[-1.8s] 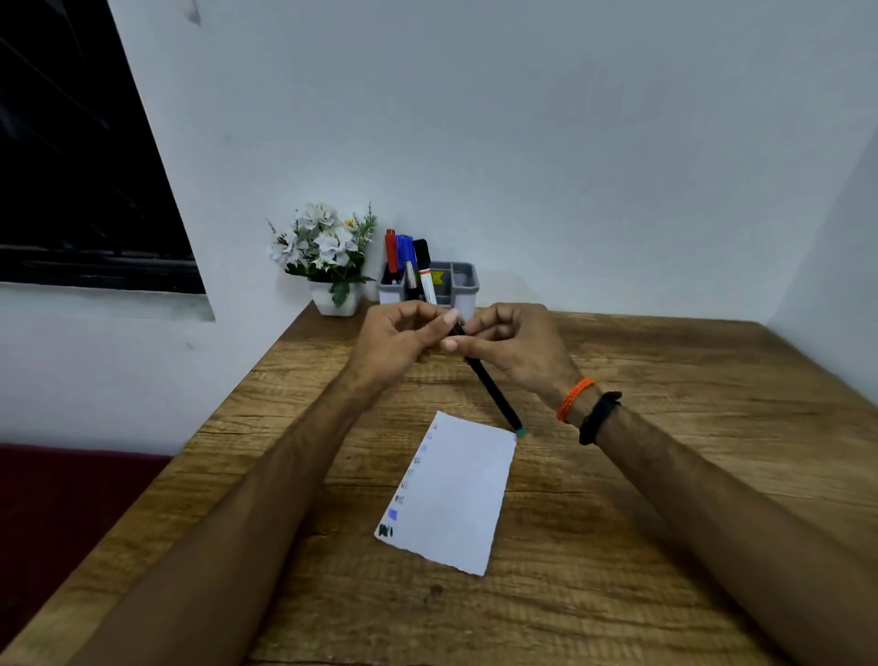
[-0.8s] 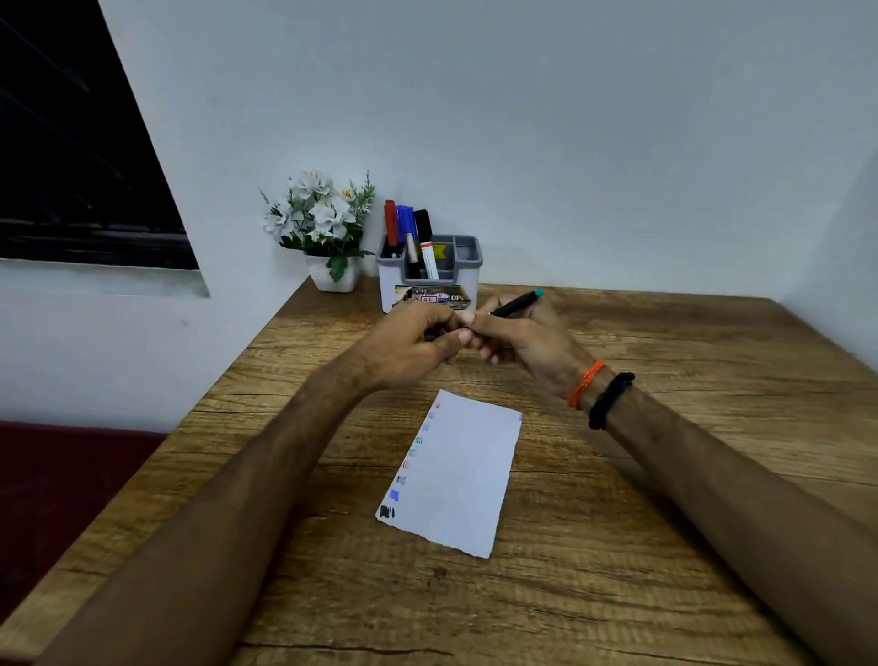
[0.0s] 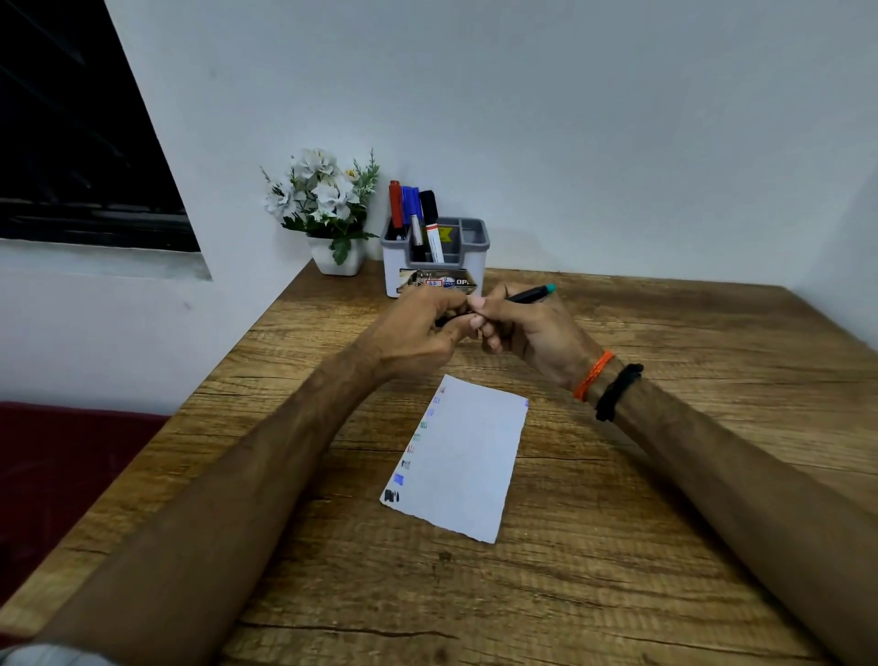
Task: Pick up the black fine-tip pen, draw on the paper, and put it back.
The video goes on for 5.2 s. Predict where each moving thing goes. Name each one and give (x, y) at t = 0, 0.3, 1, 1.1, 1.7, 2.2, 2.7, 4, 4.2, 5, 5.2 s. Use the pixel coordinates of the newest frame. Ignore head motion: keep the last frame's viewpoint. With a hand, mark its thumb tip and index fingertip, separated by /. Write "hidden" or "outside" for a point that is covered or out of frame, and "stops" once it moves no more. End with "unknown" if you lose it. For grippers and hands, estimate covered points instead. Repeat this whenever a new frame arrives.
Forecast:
black fine-tip pen with teal end: (497, 303) (499, 304) (509, 331) (513, 333) (508, 339) stops
black pen cap: (447, 319) (440, 323) (416, 350) stops
left hand: (480, 316)/(476, 332) (491, 336)/(478, 330) (450, 407)/(457, 346) (452, 408)/(457, 346) (449, 406)/(457, 336) stops
right hand: (472, 301)/(484, 320) (478, 294)/(492, 310) (465, 352)/(459, 355) stops

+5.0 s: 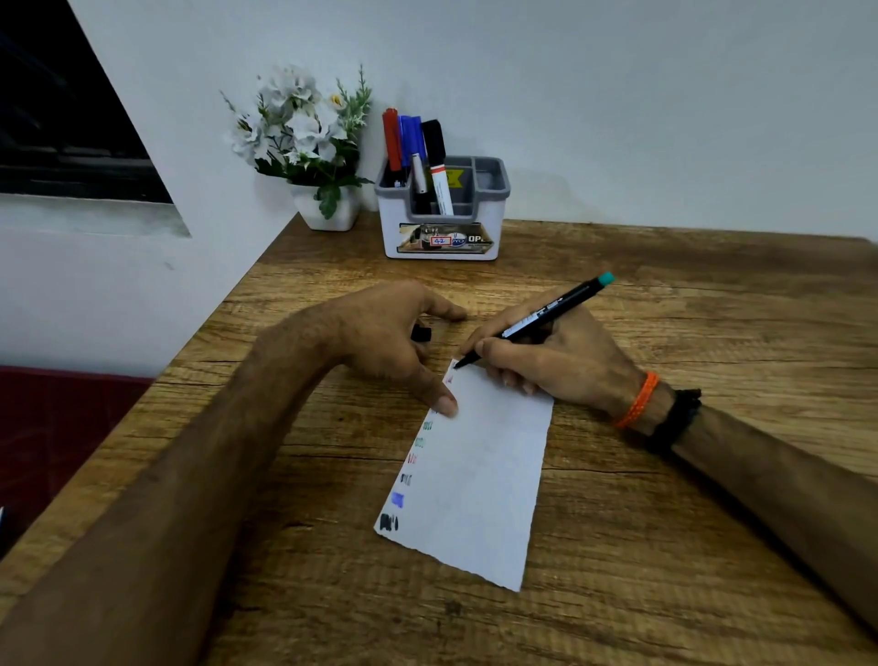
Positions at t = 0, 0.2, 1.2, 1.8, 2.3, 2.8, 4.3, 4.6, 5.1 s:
black fine-tip pen with teal end: (535, 320) (536, 319) (566, 291) (553, 290) (563, 290) (509, 290) (476, 278) (473, 262) (441, 162)
black pen cap: (421, 334) (421, 333) (423, 295) (446, 294) (448, 294) (451, 293) (466, 199) (473, 182) (445, 84)
left hand: (462, 402)/(475, 305) (463, 401)/(476, 306) (447, 309)/(463, 301) (450, 289)/(464, 291) (450, 292)/(462, 293) (457, 289)/(463, 288) (475, 233)/(432, 192) (485, 220)/(429, 172) (424, 288)/(395, 266)
right hand: (481, 342)/(470, 346) (481, 337)/(470, 341) (504, 281)/(514, 291) (541, 282)/(504, 282) (546, 277)/(514, 282) (521, 265)/(505, 277) (463, 310)/(481, 181) (456, 301)/(486, 126) (426, 205)/(450, 37)

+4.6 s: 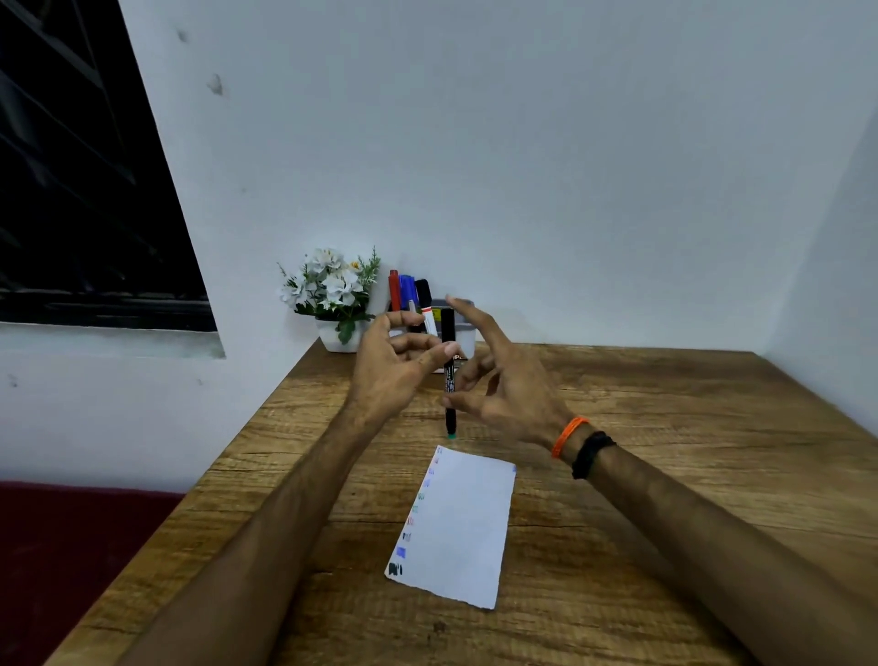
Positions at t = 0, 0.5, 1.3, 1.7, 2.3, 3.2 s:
black fine-tip pen with teal end: (450, 373) (428, 311) (391, 286) (390, 312) stops
black pen cap: (447, 325) (429, 270) (391, 254) (388, 288) stops
white paper with colored scribbles: (456, 526) (456, 526) (456, 526) (456, 526) (456, 526) (483, 458)
left hand: (456, 347)/(420, 317) (417, 394)/(395, 379) (417, 393)/(395, 378) (416, 392)/(395, 377) (416, 395)/(394, 379) (409, 403)/(393, 394)
right hand: (439, 400)/(454, 295) (418, 336)/(432, 245) (388, 307)/(394, 233) (414, 303)/(392, 273) (435, 331)/(422, 306) (461, 452)/(460, 426)

